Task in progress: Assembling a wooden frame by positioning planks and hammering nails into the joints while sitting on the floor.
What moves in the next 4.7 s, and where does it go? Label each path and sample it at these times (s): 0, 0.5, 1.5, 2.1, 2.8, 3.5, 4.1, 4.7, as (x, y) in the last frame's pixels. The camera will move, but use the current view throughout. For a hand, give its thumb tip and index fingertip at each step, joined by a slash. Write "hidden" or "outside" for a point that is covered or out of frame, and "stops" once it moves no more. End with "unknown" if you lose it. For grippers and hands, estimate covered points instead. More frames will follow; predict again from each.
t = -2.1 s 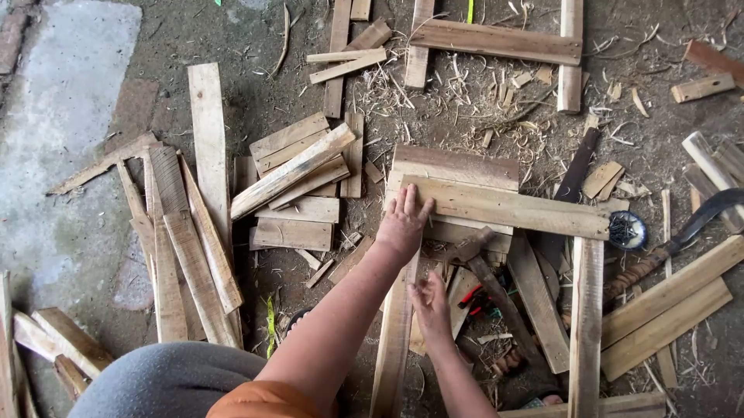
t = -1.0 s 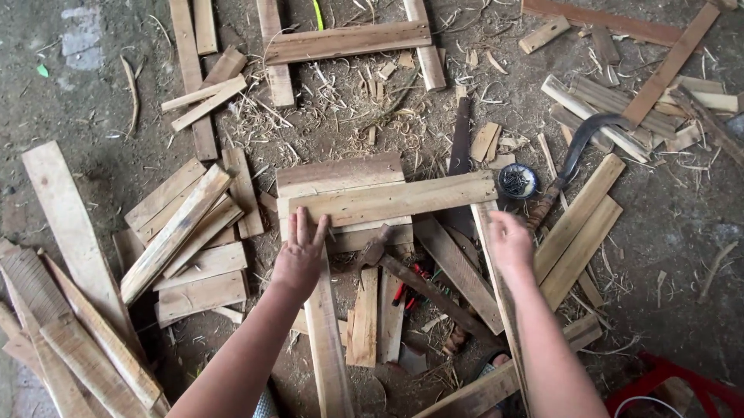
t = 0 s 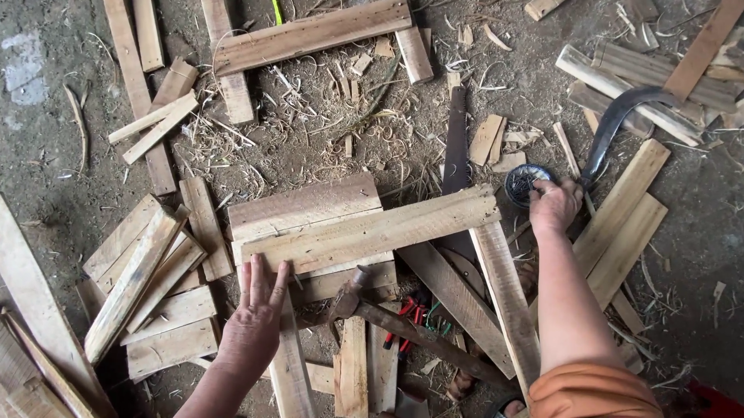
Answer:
claw hammer with wooden handle: (407, 331) (407, 331) (407, 331) (402, 315) (397, 298) hidden hidden hidden
wide pale plank with nail holes: (370, 233) (372, 233) (359, 218) (348, 225) (351, 227) (346, 224) (350, 224) (355, 226)
small metal nail: hidden (543, 188) hidden (282, 259) hidden hidden (221, 240) (255, 230)
left hand: (255, 309)/(284, 261) (253, 307)/(286, 260) (282, 278)/(276, 252) (283, 263)/(282, 261) (282, 267)/(277, 272) (281, 257)/(279, 255) (221, 251)/(225, 238) (261, 230)/(245, 210)
right hand: (533, 198)/(532, 194) (545, 186)/(548, 186) (350, 259)/(348, 243) (284, 266)/(284, 256) (399, 308)/(411, 288) (307, 258)/(272, 234) (313, 258)/(278, 233) (314, 265)/(277, 237)

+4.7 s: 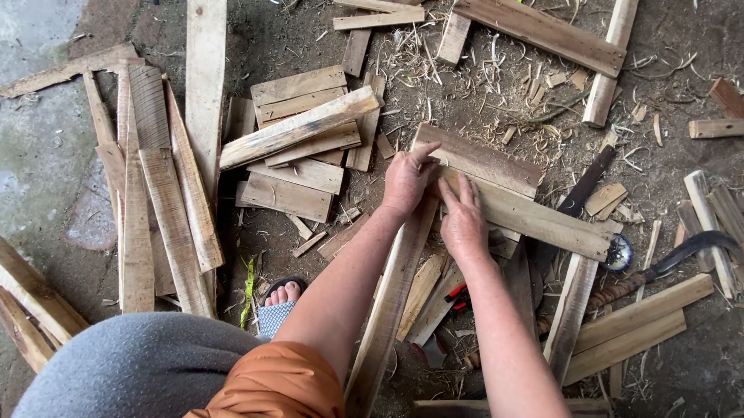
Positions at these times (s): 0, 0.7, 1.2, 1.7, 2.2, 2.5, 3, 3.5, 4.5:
claw hammer with wooden handle: hidden hidden hidden hidden (487, 282) (485, 290) (485, 227) (469, 215) (469, 219)
left hand: (435, 168)/(438, 146) (441, 174)/(441, 168) (440, 173)/(439, 171) (440, 176)/(438, 172) (441, 174)/(437, 173) (440, 171)/(437, 171) (439, 173)/(438, 170) (437, 173)/(436, 171) (431, 169)/(436, 154)
right hand: (454, 221)/(442, 182) (454, 221)/(442, 183) (454, 221)/(444, 183) (477, 221)/(475, 185) (477, 293)/(493, 276) (474, 300)/(479, 274) (460, 217)/(482, 194) (450, 209)/(468, 188) (451, 211)/(472, 192)

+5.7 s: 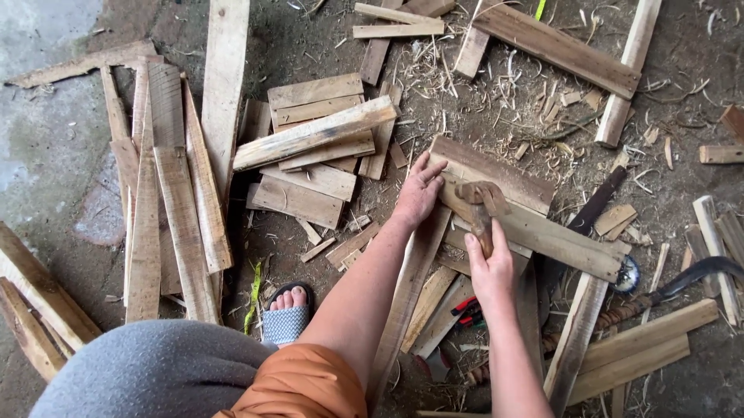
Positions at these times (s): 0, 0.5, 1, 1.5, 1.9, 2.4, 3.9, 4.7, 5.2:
claw hammer with wooden handle: (485, 244) (475, 243) (488, 246) (495, 238) (491, 236) (491, 239) (489, 260) (481, 241) (480, 256)
right hand: (468, 237)/(486, 219) (461, 233)/(474, 218) (475, 232)/(490, 218) (480, 226)/(497, 210) (475, 224)/(493, 208) (477, 229)/(494, 213) (478, 251)/(493, 236) (466, 228)/(478, 212) (465, 244)/(483, 230)

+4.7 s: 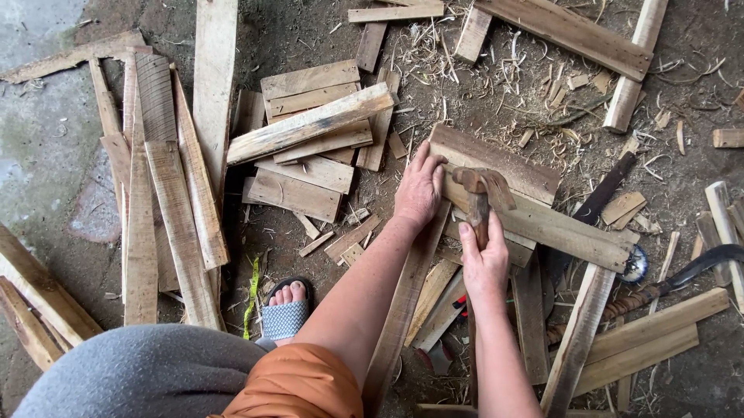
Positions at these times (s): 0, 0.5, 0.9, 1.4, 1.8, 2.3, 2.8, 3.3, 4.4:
claw hammer with wooden handle: (480, 236) (479, 250) (479, 228) (467, 237) (466, 234) (474, 242) (478, 239) (474, 233) (481, 261)
left hand: (440, 167)/(446, 161) (438, 170)/(450, 159) (438, 171)/(449, 159) (435, 169)/(447, 157) (436, 169)/(446, 157) (436, 170)/(446, 160) (436, 170)/(446, 159) (436, 171)/(442, 152) (436, 169)/(441, 147)
right hand: (464, 222)/(477, 205) (464, 239)/(483, 224) (466, 215)/(481, 201) (452, 226)/(469, 212) (449, 223)/(470, 211) (463, 227)/(479, 212) (462, 224)/(478, 210) (455, 222)/(475, 213) (463, 258)/(478, 242)

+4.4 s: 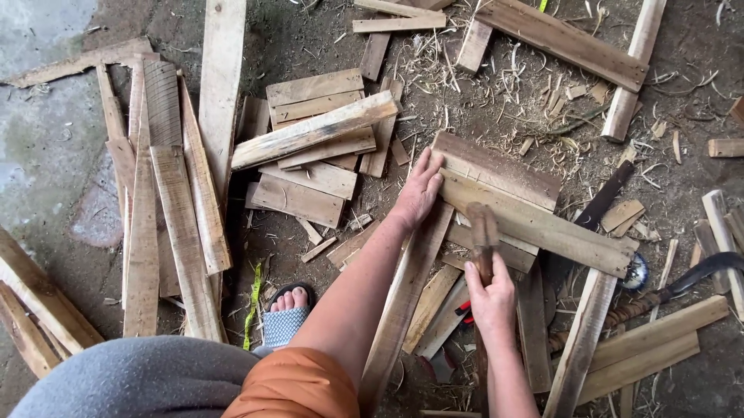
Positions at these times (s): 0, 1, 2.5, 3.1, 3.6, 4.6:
claw hammer with wooden handle: (485, 269) (462, 251) (477, 237) (488, 243) (508, 270) (515, 283)
wide pale plank with nail holes: (536, 228) (535, 227) (535, 229) (530, 225) (527, 224) (533, 248)
long narrow wooden plank: (406, 300) (406, 300) (406, 300) (406, 300) (401, 309) (407, 369)
left hand: (440, 177)/(444, 155) (439, 176)/(444, 157) (440, 173)/(450, 156) (437, 170)/(447, 154) (435, 196)/(431, 168) (420, 280)/(408, 255)
right hand: (466, 266)/(481, 250) (447, 247)/(466, 220) (459, 232)/(470, 237) (478, 233)/(477, 238) (499, 256)/(495, 272) (496, 272)/(503, 269)

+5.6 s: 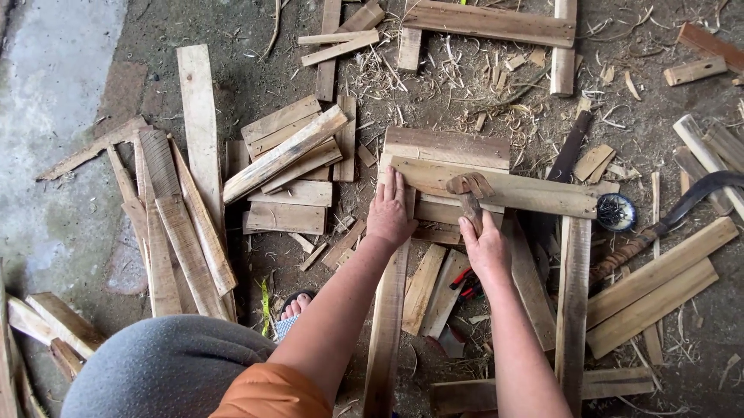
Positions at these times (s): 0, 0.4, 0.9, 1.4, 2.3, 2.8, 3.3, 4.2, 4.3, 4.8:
claw hammer with wooden handle: (478, 226) (476, 241) (473, 293) (481, 316) (482, 336) stops
wide pale plank with nail holes: (493, 189) (495, 189) (498, 190) (496, 190) (502, 183) (518, 184) stops
long narrow wooden plank: (388, 296) (385, 298) (385, 300) (386, 295) (394, 277) (403, 263) stops
right hand: (461, 220)/(474, 213) (461, 232)/(475, 224) (460, 284)/(473, 274) (465, 309)/(473, 287) (635, 257)/(637, 255) (634, 239)/(627, 235) (622, 239)/(623, 235) (615, 239)/(617, 236) (615, 239)/(617, 236) (621, 231)/(625, 233)

